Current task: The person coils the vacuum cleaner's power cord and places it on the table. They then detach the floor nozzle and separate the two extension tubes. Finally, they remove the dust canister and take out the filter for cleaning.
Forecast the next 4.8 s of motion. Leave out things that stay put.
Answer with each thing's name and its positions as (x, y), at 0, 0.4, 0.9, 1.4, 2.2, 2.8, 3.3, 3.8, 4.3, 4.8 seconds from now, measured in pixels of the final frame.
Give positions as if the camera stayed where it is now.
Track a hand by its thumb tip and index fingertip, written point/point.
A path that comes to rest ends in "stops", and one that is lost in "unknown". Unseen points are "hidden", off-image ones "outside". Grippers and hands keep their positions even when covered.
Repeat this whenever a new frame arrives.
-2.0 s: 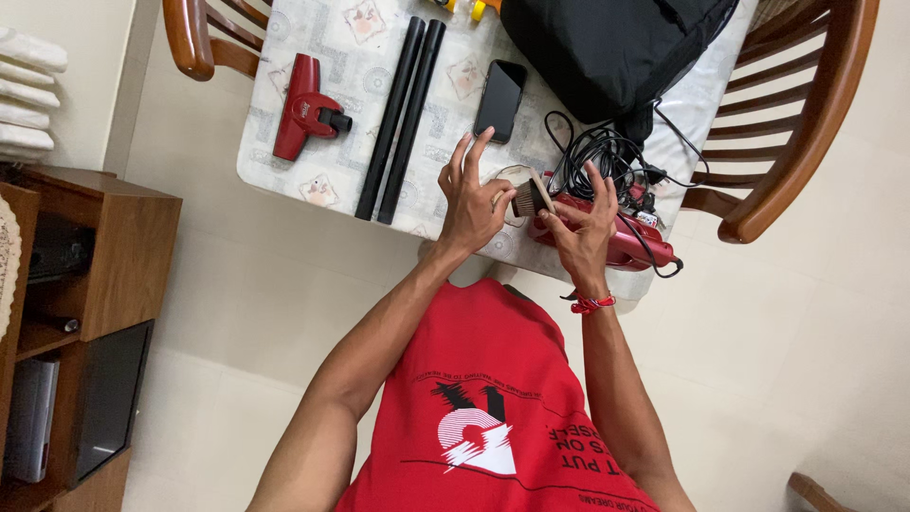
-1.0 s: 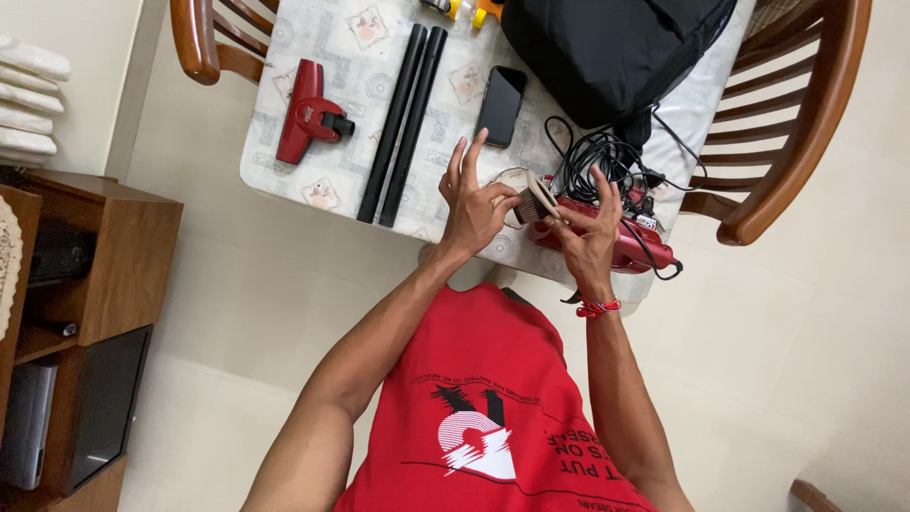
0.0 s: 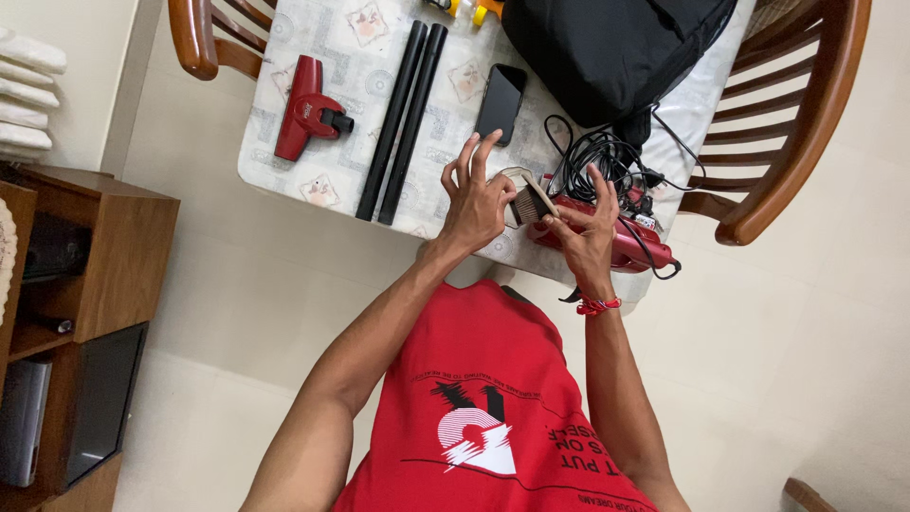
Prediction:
left hand: (512, 194)/(507, 198) (512, 195)/(507, 190) (515, 203)/(509, 200) (522, 214)/(519, 202) (517, 197)/(512, 195) (529, 207)/(525, 191) (518, 195)/(514, 197) (524, 207)/(518, 200) (515, 191)/(507, 195) (526, 206)/(520, 198)
right hand: (543, 222)/(549, 208) (549, 221)/(554, 209) (535, 213)/(538, 209) (537, 212)/(540, 207) (547, 224)/(554, 209) (552, 200)/(553, 204) stops

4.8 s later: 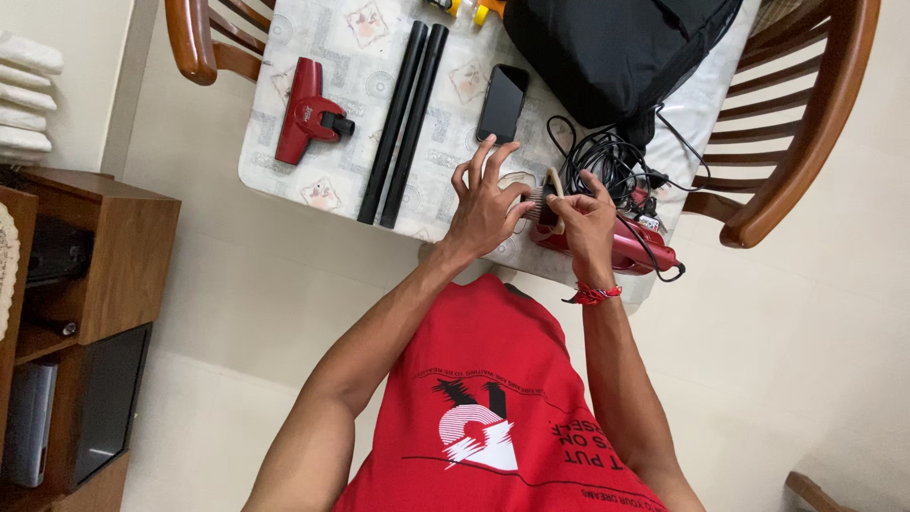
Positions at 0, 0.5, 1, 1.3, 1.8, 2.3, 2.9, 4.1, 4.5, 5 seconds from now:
pleated vacuum filter with beige rim: (545, 203) (537, 205) (540, 201) (537, 201) (544, 199) (547, 202) (544, 210) (543, 189) (525, 199) (519, 197)
left hand: (532, 206)/(525, 198) (524, 197)/(520, 200) (524, 196)/(515, 194) (527, 201)/(526, 202) (519, 188)/(511, 192) (532, 203)/(525, 198) (531, 199)/(524, 199) (519, 239)/(512, 174) stops
right hand: (552, 198)/(553, 209) (544, 200)/(547, 213) (549, 204)/(552, 209) (541, 207)/(546, 211) (554, 200)/(557, 205) (556, 198)/(559, 206) (558, 196)/(555, 202) (535, 219)/(538, 220) (528, 220)/(531, 220) (536, 210)/(536, 210)

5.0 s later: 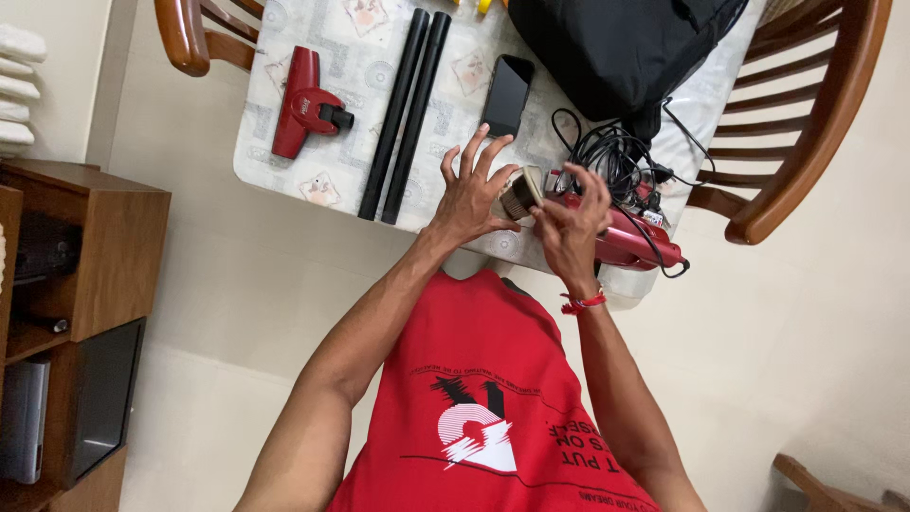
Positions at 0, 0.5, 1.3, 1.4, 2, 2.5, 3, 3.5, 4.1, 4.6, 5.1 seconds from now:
pleated vacuum filter with beige rim: (522, 193) (522, 198) (553, 188) (528, 198) (520, 193) (522, 189) (526, 179) (539, 185) (554, 179) (555, 179) (545, 180)
clear plastic dust canister: (512, 198) (510, 198) (507, 191) (500, 192) (484, 187) (483, 188) (498, 183) (514, 187) stops
left hand: (520, 237)/(516, 174) (523, 233)/(511, 172) (507, 235)/(500, 171) (505, 235)/(497, 172) (489, 226)/(477, 169) (487, 226)/(475, 169) (505, 214)/(490, 174) (518, 209)/(517, 165) (540, 205)/(526, 189) (526, 195)/(520, 195) (524, 212)/(526, 163)
right hand: (540, 206)/(540, 206) (543, 211)/(544, 203) (575, 189)/(556, 183) (556, 190)/(544, 194) (547, 182)/(538, 190) (549, 174)/(546, 181) (549, 174)/(551, 183) (566, 175)/(560, 187) (588, 173)/(589, 165) (589, 172)/(587, 168) (547, 206)/(555, 200)

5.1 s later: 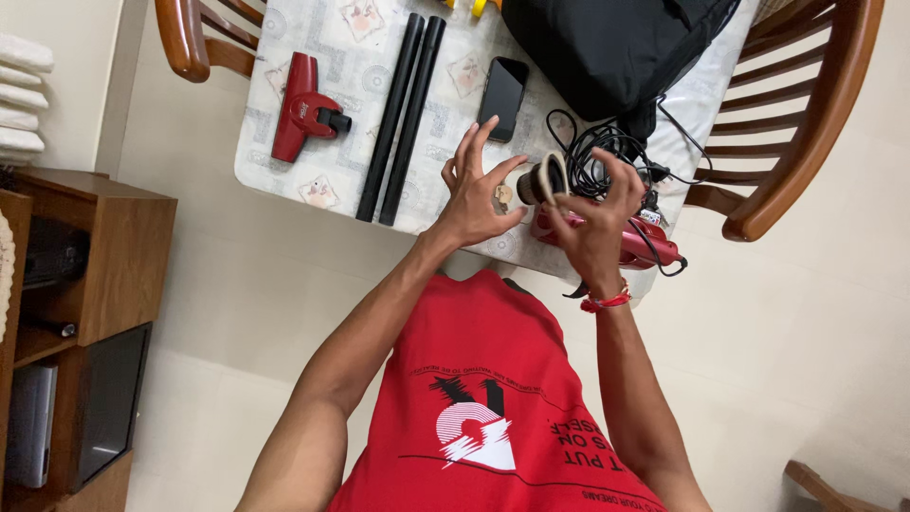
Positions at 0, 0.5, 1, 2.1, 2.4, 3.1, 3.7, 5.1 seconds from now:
pleated vacuum filter with beige rim: (543, 182) (541, 188) (541, 192) (559, 164) (560, 168) (544, 159) (548, 173) (551, 174)
left hand: (523, 215)/(525, 165) (534, 236)/(537, 165) (526, 240)/(533, 170) (539, 182)/(538, 148) (542, 190)/(537, 154) (543, 200)/(533, 135) (547, 212)/(540, 149) (553, 204)/(548, 150)
right hand: (546, 208)/(553, 202) (532, 220)/(537, 216) (534, 220)/(546, 214) (589, 165)/(578, 172) (592, 162)/(578, 170) (576, 178)/(584, 168) (566, 185)/(573, 185) (571, 181)/(576, 179)

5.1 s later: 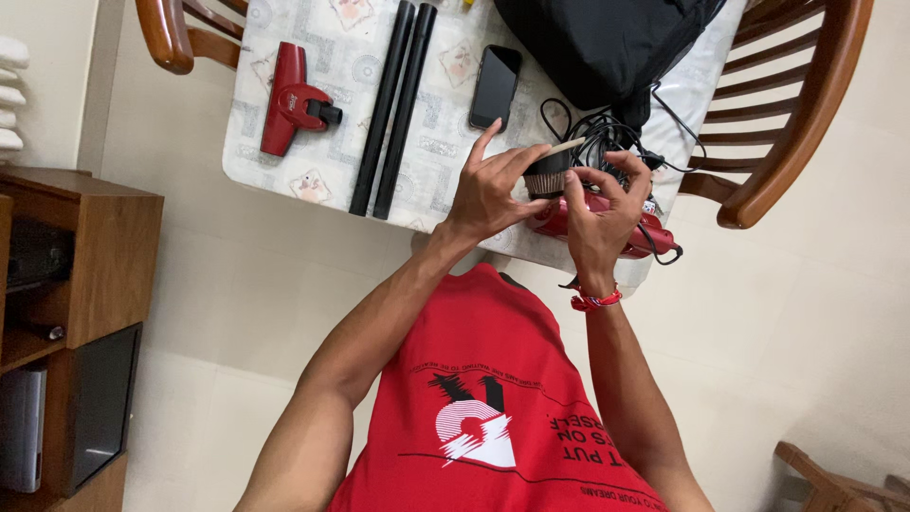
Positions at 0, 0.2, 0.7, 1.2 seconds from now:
left hand: (550, 200)/(546, 145) (551, 199)/(539, 141) (536, 197)/(517, 127) (531, 217)/(521, 123)

